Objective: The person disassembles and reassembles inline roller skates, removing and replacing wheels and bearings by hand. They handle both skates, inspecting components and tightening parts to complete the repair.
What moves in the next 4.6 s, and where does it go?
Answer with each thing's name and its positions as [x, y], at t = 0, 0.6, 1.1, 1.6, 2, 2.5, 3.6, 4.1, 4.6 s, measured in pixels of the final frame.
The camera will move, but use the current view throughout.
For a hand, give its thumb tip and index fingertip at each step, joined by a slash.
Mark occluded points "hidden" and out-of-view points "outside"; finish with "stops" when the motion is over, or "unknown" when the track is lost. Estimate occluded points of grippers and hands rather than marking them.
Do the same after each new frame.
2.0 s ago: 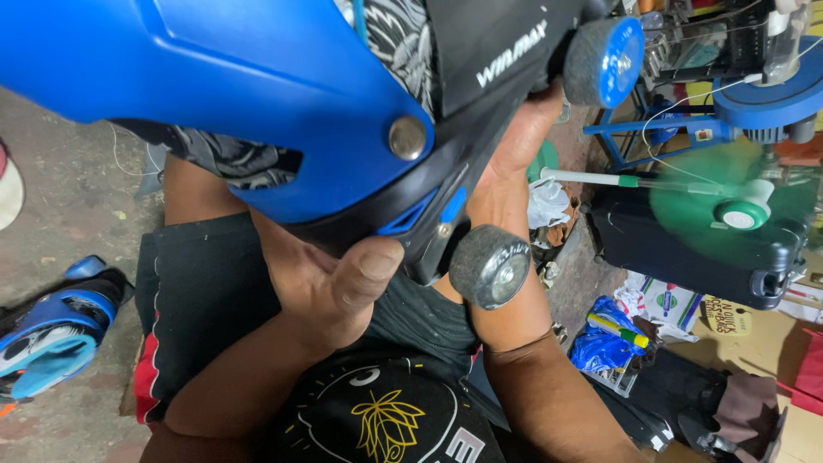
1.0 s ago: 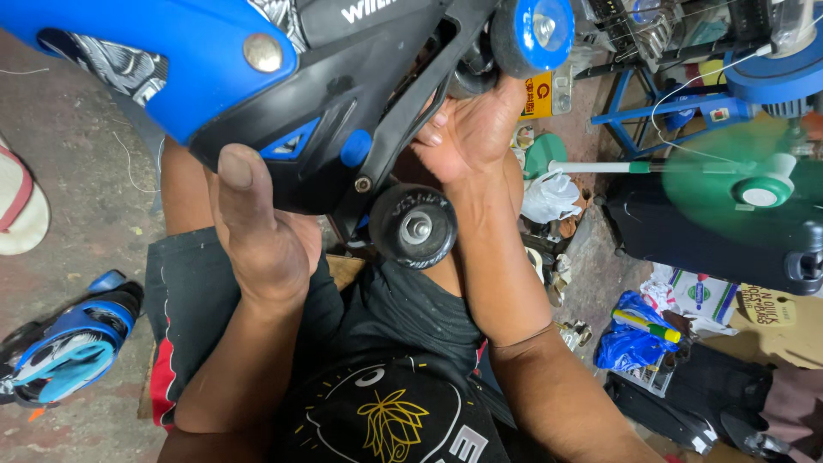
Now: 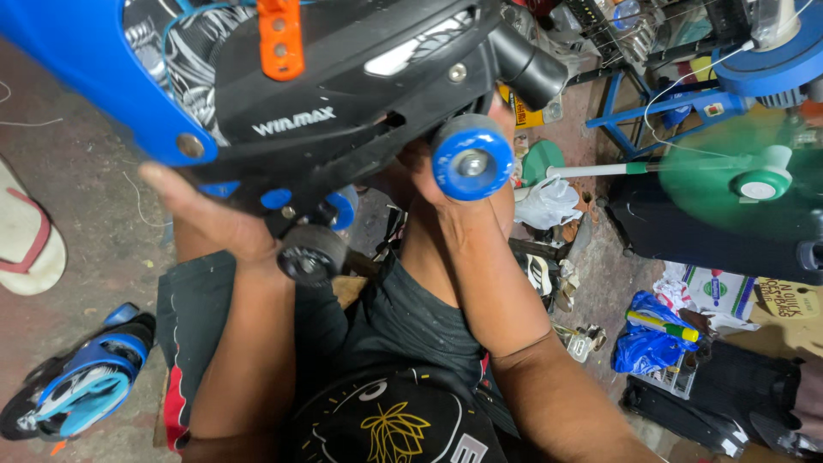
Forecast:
blue and black roller skate with toe stop: [328, 109] [302, 89] [297, 96] [284, 95] [268, 94] [274, 91] [308, 124] [301, 127] [308, 126]
left hand: [144, 182]/[200, 116] [159, 130]/[221, 77] [154, 132]/[220, 76] [108, 156]/[167, 98] [126, 173]/[229, 129] [129, 185]/[253, 154] [156, 164]/[226, 117] [202, 152]/[262, 121] [216, 125]/[293, 114]
right hand: [493, 105]/[444, 96] [461, 120]/[414, 88] [452, 122]/[417, 85] [450, 96]/[398, 117] [465, 95]/[412, 115] [473, 102]/[412, 114] [484, 100]/[423, 109] [460, 100]/[417, 118] [449, 110]/[410, 112]

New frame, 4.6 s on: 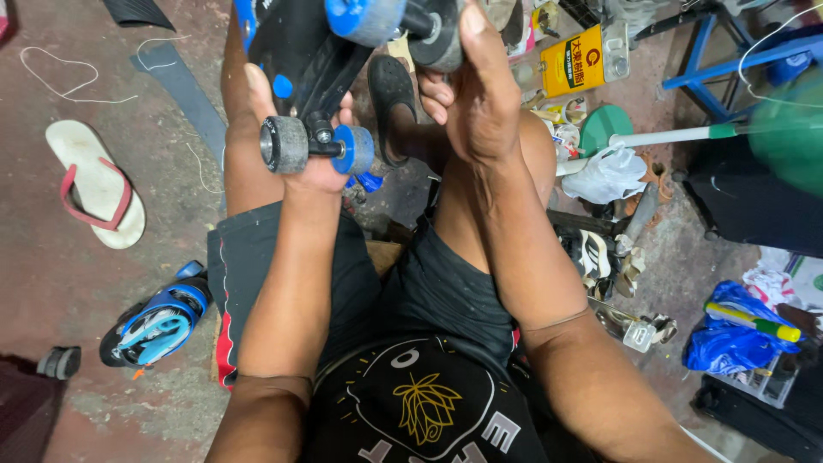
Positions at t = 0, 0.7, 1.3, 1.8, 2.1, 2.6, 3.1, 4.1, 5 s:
blue and black roller skate with toe stop: [328, 58] [328, 44] [323, 40] [333, 40] [313, 38] [186, 48] [13, 229] [36, 257] [36, 257]
black leather loafer: hidden hidden hidden hidden hidden [307, 72] [307, 72] [307, 72] [333, 37]
small metal socket tool: hidden [489, 54] [459, 11] [471, 8] [478, 20] [470, 22] [444, 42] hidden hidden
left hand: [241, 65]/[318, 53] [234, 78]/[329, 65] [247, 70]/[339, 46] [258, 68]/[342, 48] [239, 73]/[299, 46] [130, 107]/[154, 65] outside [53, 279]/[62, 274] [235, 317]/[236, 320]
right hand: [480, 18]/[436, 29] [520, 11]/[467, 6] outside outside outside outside [379, 29]/[383, 8] [456, 23]/[462, 38] [316, 23]/[333, 0]

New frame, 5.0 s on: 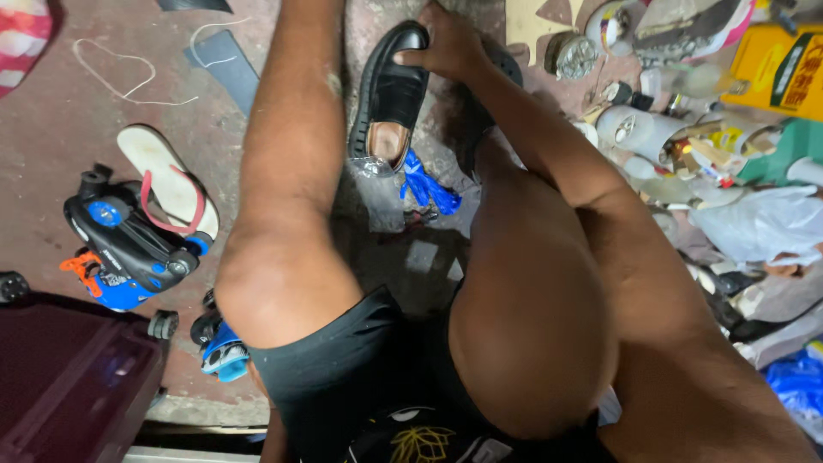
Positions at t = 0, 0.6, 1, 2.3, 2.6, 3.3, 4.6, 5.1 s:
blue and black roller skate without toe stop: [221, 345] [221, 345] [221, 345] [221, 345] [221, 345] [221, 345] [190, 371] outside
black leather loafer: [390, 96] [440, 127] [613, 214] [538, 241] stops
left hand: [279, 344]/[281, 339] [282, 354]/[282, 350] [282, 337]/[280, 333] [264, 333]/[264, 333] [267, 331]/[266, 331] [260, 330]/[267, 329] [161, 385]/[167, 388] outside
right hand: [373, 53]/[402, 11] [448, 124]/[470, 88] [643, 241]/[671, 214] unknown

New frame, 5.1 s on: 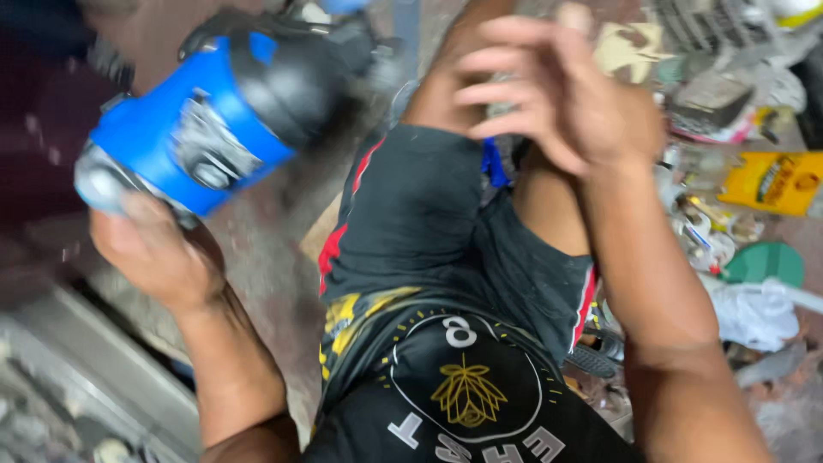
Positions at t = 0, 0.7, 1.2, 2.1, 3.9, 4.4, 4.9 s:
blue and black roller skate without toe stop: [238, 109] [551, 60] [556, 62] [553, 94] [434, 84] [428, 80] [441, 67]
left hand: [148, 209]/[153, 166] [351, 93]/[345, 30] [558, 66]/[549, 0] [541, 78]/[554, 50] [428, 52]/[457, 42] [417, 52]/[444, 47] [415, 62]/[445, 57]
right hand: [559, 31]/[482, 39] [725, 201]/[657, 56] [564, 209]/[626, 102] [619, 56]/[620, 12] [642, 241]/[640, 238] unknown

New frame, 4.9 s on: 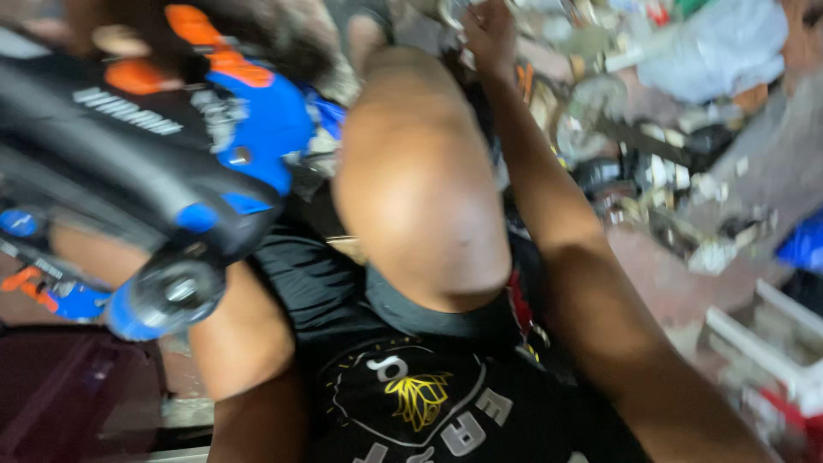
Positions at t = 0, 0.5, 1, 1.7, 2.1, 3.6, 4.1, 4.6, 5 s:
blue and black roller skate without toe stop: [148, 161] [206, 147] [236, 95] [184, 143] [228, 103] [353, 112] [310, 107] [248, 99] [191, 113]
left hand: [101, 226]/[139, 148] [89, 142]/[156, 55] [139, 68]/[158, 19] [163, 86]/[170, 36] [136, 46]/[193, 1] [287, 86]/[273, 58] unknown

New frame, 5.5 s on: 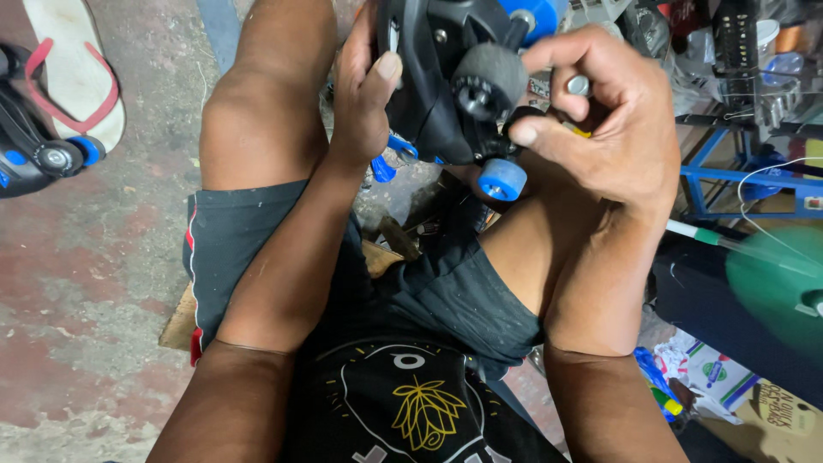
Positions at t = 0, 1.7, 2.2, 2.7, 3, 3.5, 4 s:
blue and black roller skate without toe stop: [444, 84] [435, 120] [430, 115] [425, 110] [422, 108] [406, 99] [207, 81]
left hand: [395, 59]/outside [415, 41]/[411, 48] unknown
right hand: [506, 135]/[530, 62] [584, 63]/[588, 80] [604, 102]/[595, 101] [614, 77]/[589, 84] [604, 54]/[590, 71] [662, 83]/[639, 94] [462, 59]/[454, 57]

